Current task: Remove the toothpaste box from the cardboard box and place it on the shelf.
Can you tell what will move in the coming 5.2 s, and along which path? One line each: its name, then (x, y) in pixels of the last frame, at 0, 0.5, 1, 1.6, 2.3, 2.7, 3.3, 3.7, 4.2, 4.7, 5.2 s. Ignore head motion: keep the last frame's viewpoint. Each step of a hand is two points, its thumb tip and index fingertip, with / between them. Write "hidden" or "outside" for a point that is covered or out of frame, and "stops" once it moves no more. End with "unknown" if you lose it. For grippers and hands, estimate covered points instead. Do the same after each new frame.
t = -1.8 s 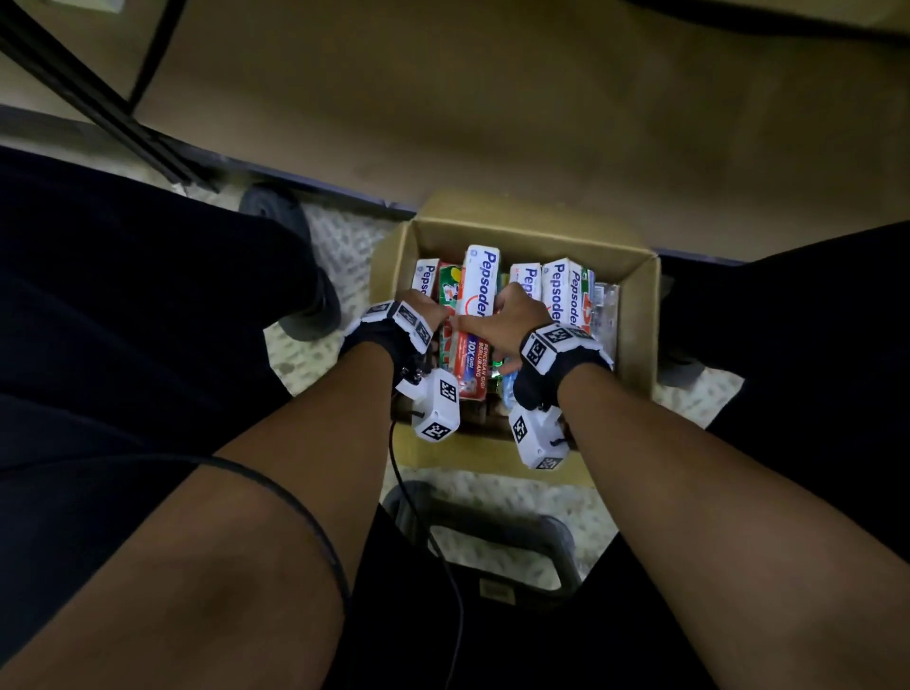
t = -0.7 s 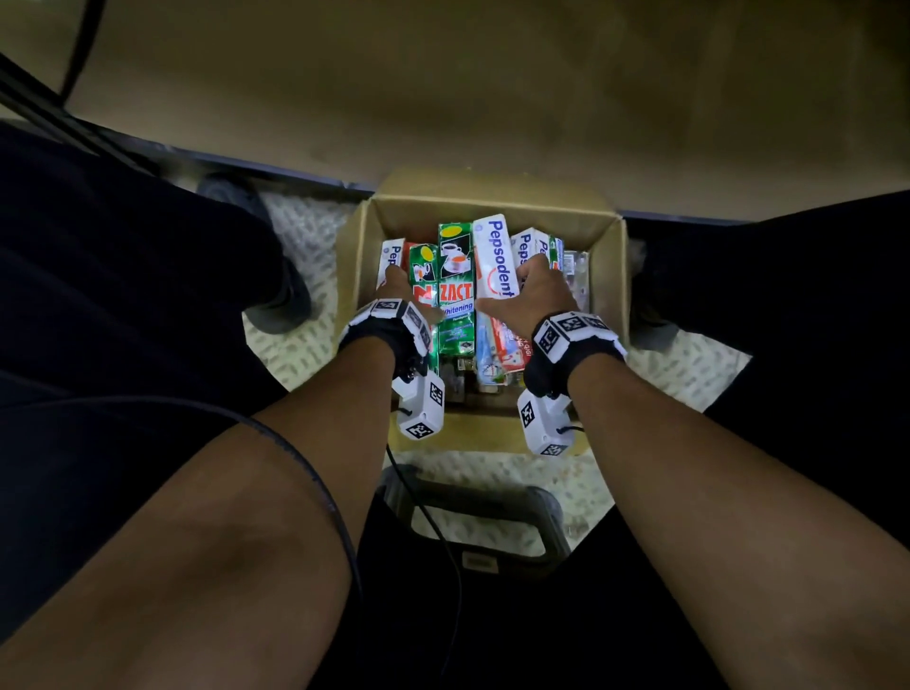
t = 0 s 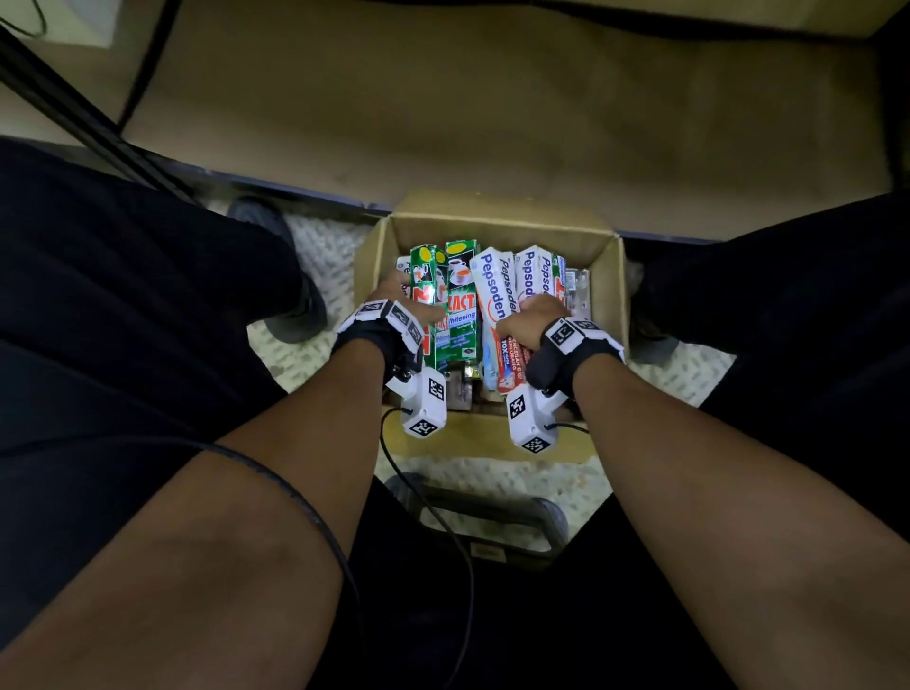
green Zact toothpaste box: (428, 302) (447, 294) (487, 148) outside outside outside outside outside outside hidden hidden
white and red Pepsodent toothpaste box: (499, 317) (519, 291) (624, 157) hidden outside outside outside outside outside hidden hidden
white and blue Pepsodent toothpaste box: (498, 332) (498, 332) (498, 332) (498, 332) (498, 332) (498, 332) (498, 332) (498, 332) (498, 332) (498, 332) (494, 312)
left hand: (443, 310)/(414, 280) (462, 295)/(435, 262) (509, 149)/(459, 75) unknown
right hand: (496, 333)/(514, 330) (515, 307)/(529, 286) (600, 185)/(631, 153) outside outside outside unknown

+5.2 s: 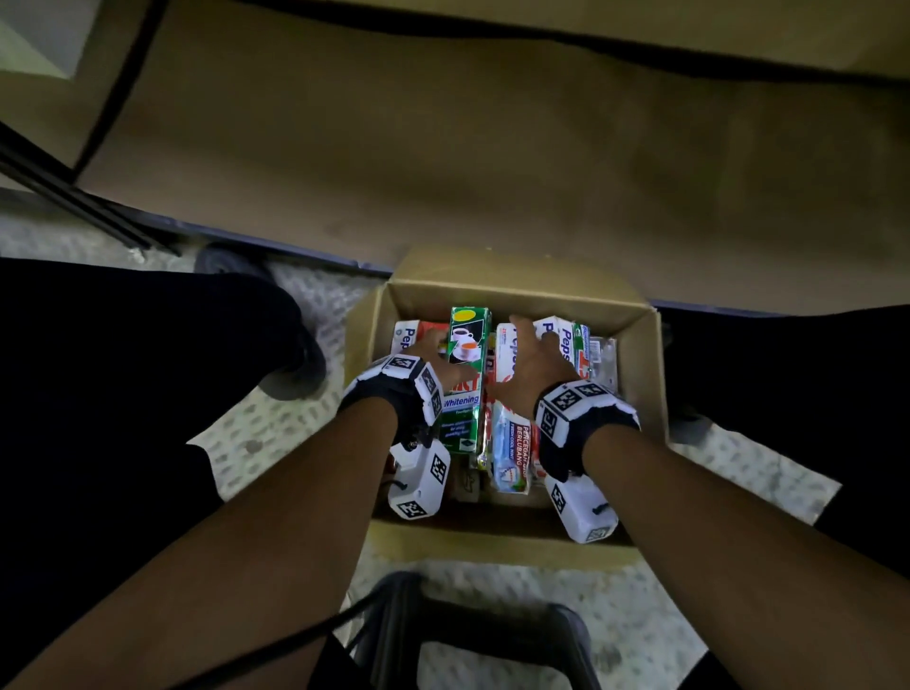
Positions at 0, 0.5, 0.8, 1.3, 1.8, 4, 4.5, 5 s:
green Zact toothpaste box: (465, 378) (462, 381) (459, 386) (464, 387) (477, 371) outside hidden hidden
white and blue Pepsodent toothpaste box: (512, 407) (511, 406) (504, 407) (511, 407) (544, 402) hidden hidden hidden
left hand: (490, 369)/(457, 334) (477, 381)/(460, 350) (475, 382)/(442, 348) (480, 386)/(449, 352) (506, 374)/(464, 325) unknown
right hand: (487, 384)/(514, 317) (499, 391)/(517, 326) (474, 396)/(519, 349) (502, 400)/(525, 350) (543, 397)/(562, 335) unknown

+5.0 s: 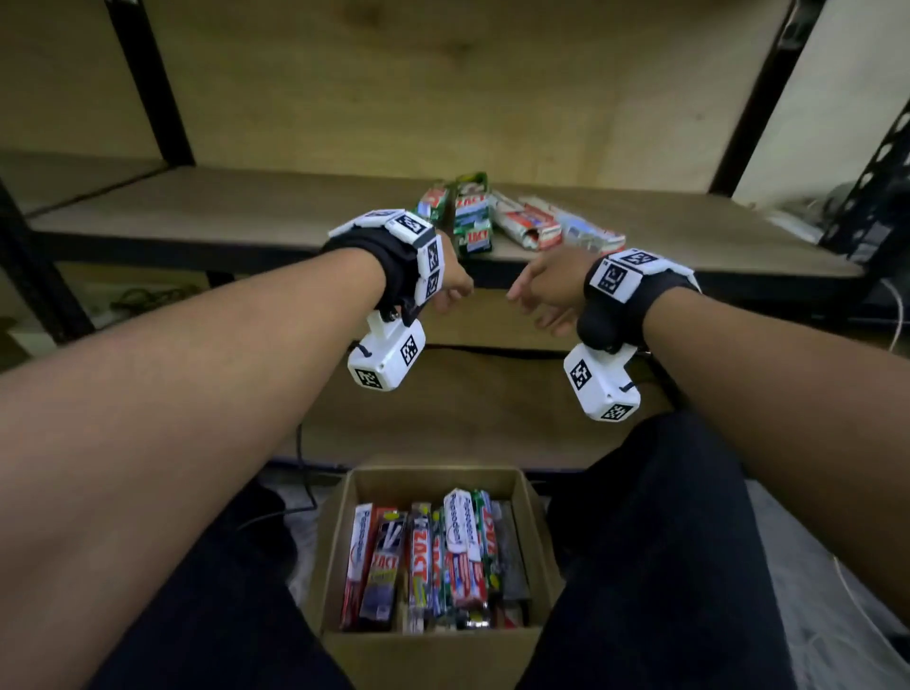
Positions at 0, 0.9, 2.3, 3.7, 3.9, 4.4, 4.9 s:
black Zact toothpaste box: (384, 566) (384, 566) (400, 555) (406, 550) (409, 541) (413, 508) (424, 416)
white and red Pepsodent toothpaste box: (462, 546) (462, 546) (449, 540) (449, 545) (448, 540) (461, 502) (477, 431)
left hand: (465, 289)/(455, 298) (377, 499)/(375, 496) (406, 552)/(393, 515) (421, 536)/(398, 518) (423, 523)/(397, 508) (427, 487)/(401, 474) (437, 400)/(405, 373)
right hand: (526, 300)/(513, 301) (455, 477)/(444, 478) (444, 555)/(446, 489) (445, 534)/(453, 511) (445, 533)/(451, 507) (458, 495)/(457, 465) (468, 421)/(477, 377)

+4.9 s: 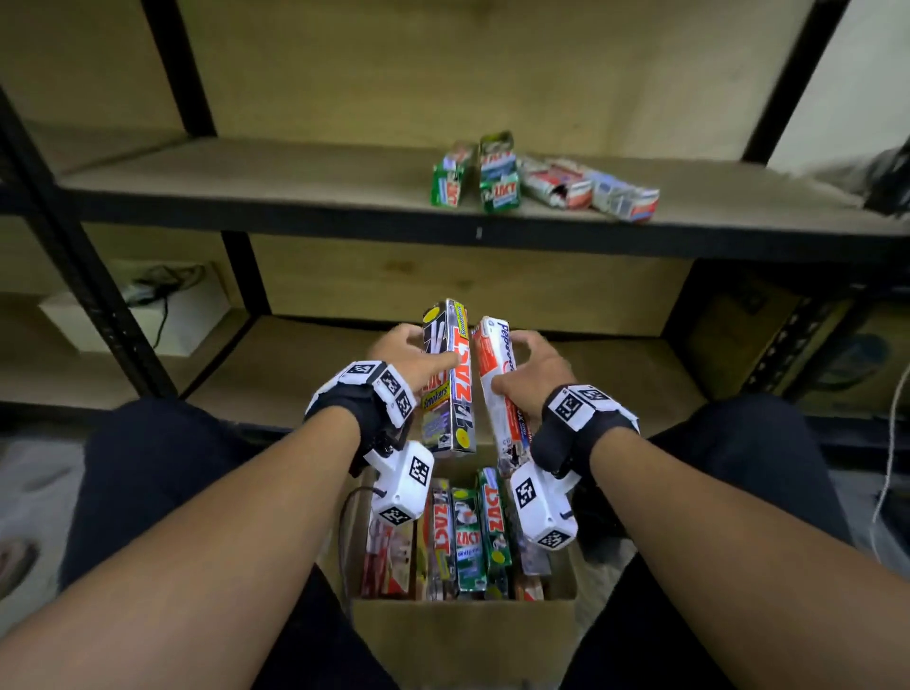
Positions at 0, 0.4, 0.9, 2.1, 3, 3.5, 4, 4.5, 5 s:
black Zact toothpaste box: (448, 377) (473, 256) (438, 149) (411, 188) (402, 174) stops
white and red Pepsodent toothpaste box: (502, 391) (547, 273) (561, 165) (515, 172) stops
left hand: (462, 356)/(429, 332) (497, 220)/(452, 203) (460, 97)/(441, 114) (430, 137)/(420, 149) (428, 170)/(421, 183) (432, 318)/(428, 323) (430, 408)/(427, 412) (436, 466)/(431, 467) (456, 506)/(431, 477)
right hand: (494, 379)/(502, 337) (541, 252)/(552, 201) (551, 136)/(560, 101) (491, 142)/(502, 128) (528, 210)/(532, 219) (513, 342)/(516, 354) (489, 428)/(499, 435) (483, 471)/(494, 466) (470, 501)/(502, 469)

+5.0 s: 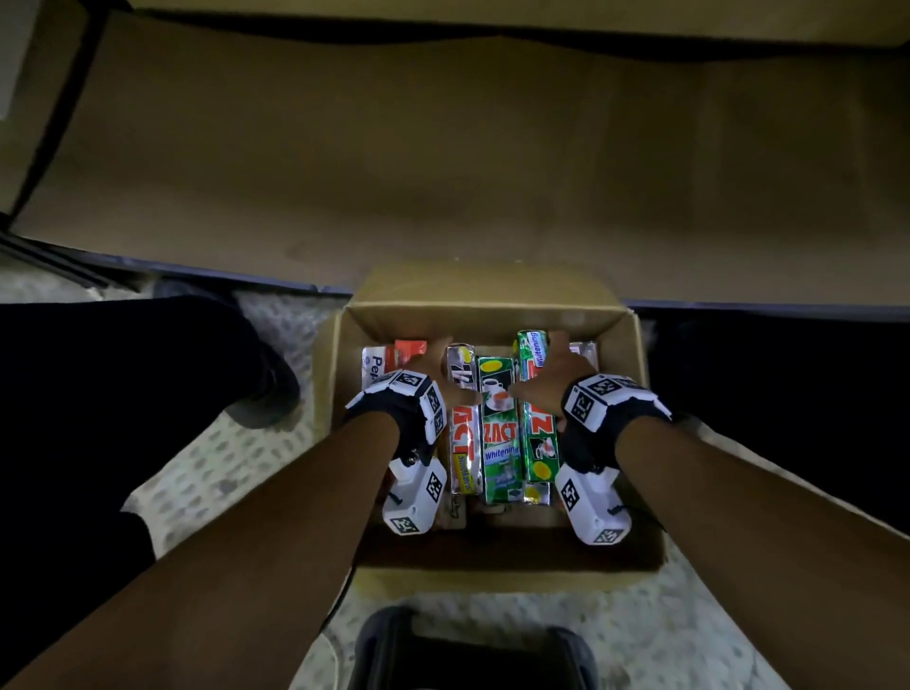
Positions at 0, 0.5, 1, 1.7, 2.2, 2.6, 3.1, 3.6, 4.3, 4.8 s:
black Zact toothpaste box: (462, 418) (452, 415) (444, 426) (442, 429) (429, 429) (405, 473) hidden hidden hidden hidden
green Zact toothpaste box: (536, 407) (533, 405) (514, 402) (518, 410) (538, 417) (580, 429) hidden hidden hidden hidden
left hand: (484, 397)/(447, 338) (470, 400)/(435, 337) (450, 409)/(425, 349) (451, 413)/(428, 358) (443, 396)/(410, 324) (435, 396)/(377, 276) unknown
right hand: (506, 390)/(555, 331) (524, 392)/(555, 339) (492, 395)/(510, 350) (496, 405)/(518, 351) (521, 412)/(539, 360) (544, 415)/(584, 335) unknown

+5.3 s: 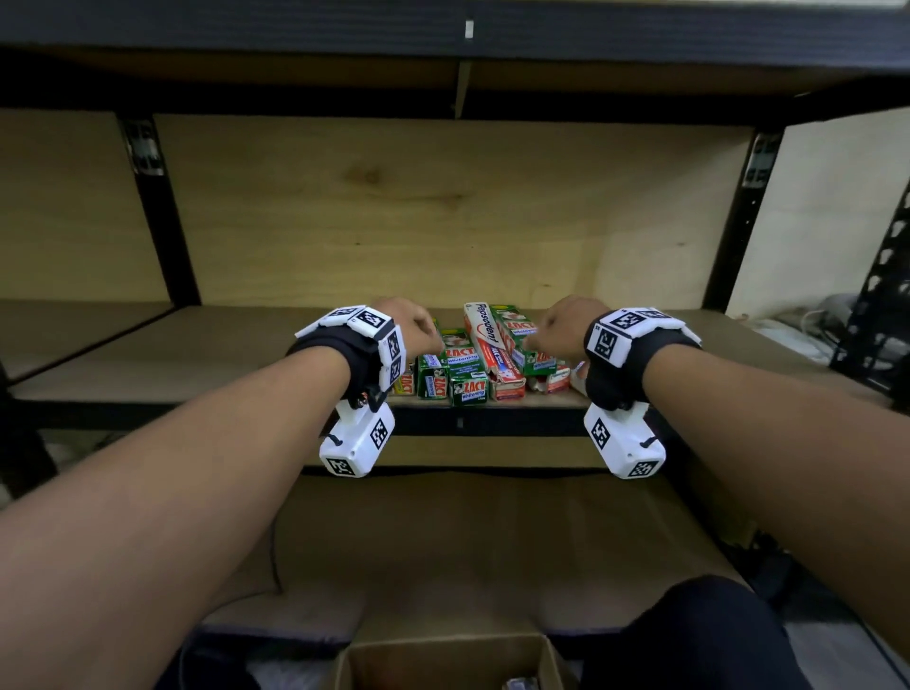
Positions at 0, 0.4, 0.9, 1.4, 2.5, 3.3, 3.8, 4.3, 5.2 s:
left hand: (446, 341)/(440, 344) (450, 433)/(445, 442) (449, 556)/(448, 560) (427, 644)/(426, 649) outside outside/(397, 686) unknown
right hand: (525, 340)/(550, 347) (513, 427)/(546, 435) (495, 554)/(517, 554) (492, 642)/(503, 647) outside outside outside outside outside/(465, 678)

